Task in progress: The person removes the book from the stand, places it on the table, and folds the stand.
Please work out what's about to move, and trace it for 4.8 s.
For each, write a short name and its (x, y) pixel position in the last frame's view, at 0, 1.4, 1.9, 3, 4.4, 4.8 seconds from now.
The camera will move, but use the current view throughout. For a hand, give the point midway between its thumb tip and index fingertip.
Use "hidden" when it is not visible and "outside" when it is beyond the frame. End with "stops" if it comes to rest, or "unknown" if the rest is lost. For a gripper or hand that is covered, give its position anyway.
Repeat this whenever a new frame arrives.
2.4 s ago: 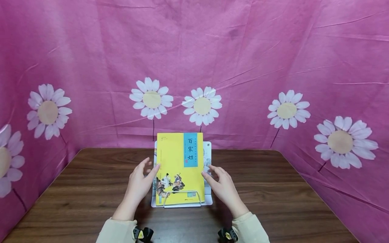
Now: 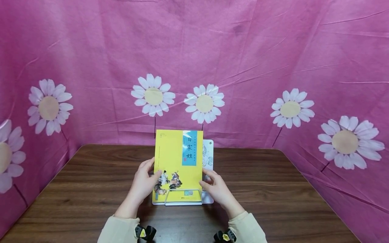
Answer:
yellow book: (178, 165) (180, 156) (182, 154) (187, 157) (191, 167) (191, 170)
left hand: (159, 165) (159, 157) (158, 154) (163, 156) (171, 162) (169, 161)
right hand: (204, 178) (205, 170) (209, 166) (217, 164) (221, 162) (221, 162)

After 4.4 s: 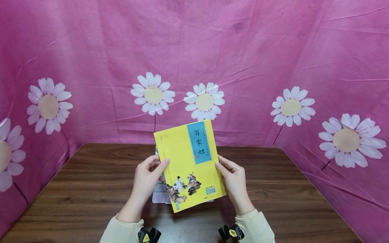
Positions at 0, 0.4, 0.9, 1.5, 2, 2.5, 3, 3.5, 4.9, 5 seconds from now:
yellow book: (190, 165) (191, 169) (192, 172) (197, 176) (205, 170) (217, 171) (227, 167) (234, 166) (249, 175) (249, 176)
left hand: (170, 161) (169, 160) (168, 158) (175, 160) (185, 165) (195, 170) (209, 177) (217, 186) (236, 190) (236, 190)
right hand: (221, 160) (221, 161) (221, 162) (226, 160) (236, 157) (245, 157) (257, 155) (264, 156) (278, 170) (277, 171)

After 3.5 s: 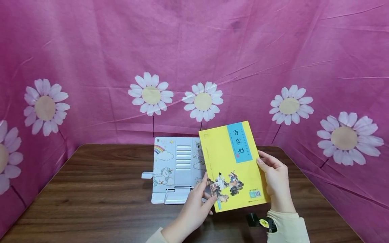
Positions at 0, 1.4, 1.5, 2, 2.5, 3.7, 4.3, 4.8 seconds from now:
yellow book: (233, 166) (248, 174) (248, 175) (244, 181) (240, 185) stops
left hand: (216, 185) (235, 189) (236, 190) (233, 194) (230, 198) (231, 203) (231, 188) (224, 180)
right hand: (263, 155) (277, 169) (276, 170) (270, 176) (264, 182) (264, 177) (255, 169) (247, 167)

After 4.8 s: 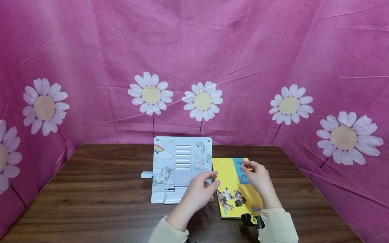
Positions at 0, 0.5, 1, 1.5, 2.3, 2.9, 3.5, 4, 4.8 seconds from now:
left hand: (224, 179) (221, 178) (214, 174) (203, 167) (173, 157) (162, 155) stops
right hand: (247, 167) (243, 166) (241, 166) (236, 166) (225, 169) (219, 170) (214, 173) stops

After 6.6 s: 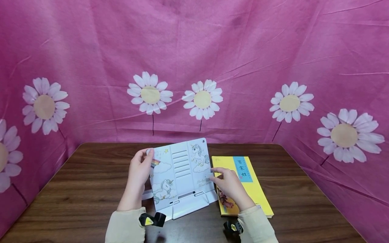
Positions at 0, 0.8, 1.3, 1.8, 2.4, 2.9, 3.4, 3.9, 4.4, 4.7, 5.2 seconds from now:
white folding book stand with unicorns: (182, 178) (181, 182) (179, 185) (175, 184) (176, 185) (175, 185) (175, 186) (177, 186) stops
left hand: (155, 151) (152, 157) (147, 162) (144, 165) (146, 165) (148, 169) (153, 177) (158, 181) (163, 183) (164, 183) (167, 182)
right hand: (213, 176) (213, 178) (209, 177) (204, 182) (206, 195) (205, 189) (202, 186) (202, 184) (202, 182) (202, 181) (183, 185)

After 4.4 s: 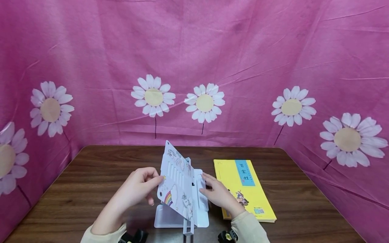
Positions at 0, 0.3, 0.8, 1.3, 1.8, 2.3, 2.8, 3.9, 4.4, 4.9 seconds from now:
white folding book stand with unicorns: (181, 188) (181, 188) (179, 188) (183, 187) (190, 188) (197, 188) stops
left hand: (164, 185) (165, 184) (168, 183) (180, 182) (191, 185) (181, 181) (177, 192) (178, 203) (175, 205) (181, 200)
right hand: (203, 184) (203, 184) (184, 187) (181, 187) (189, 182) (207, 181) (213, 182) (212, 182) (210, 182) (203, 182)

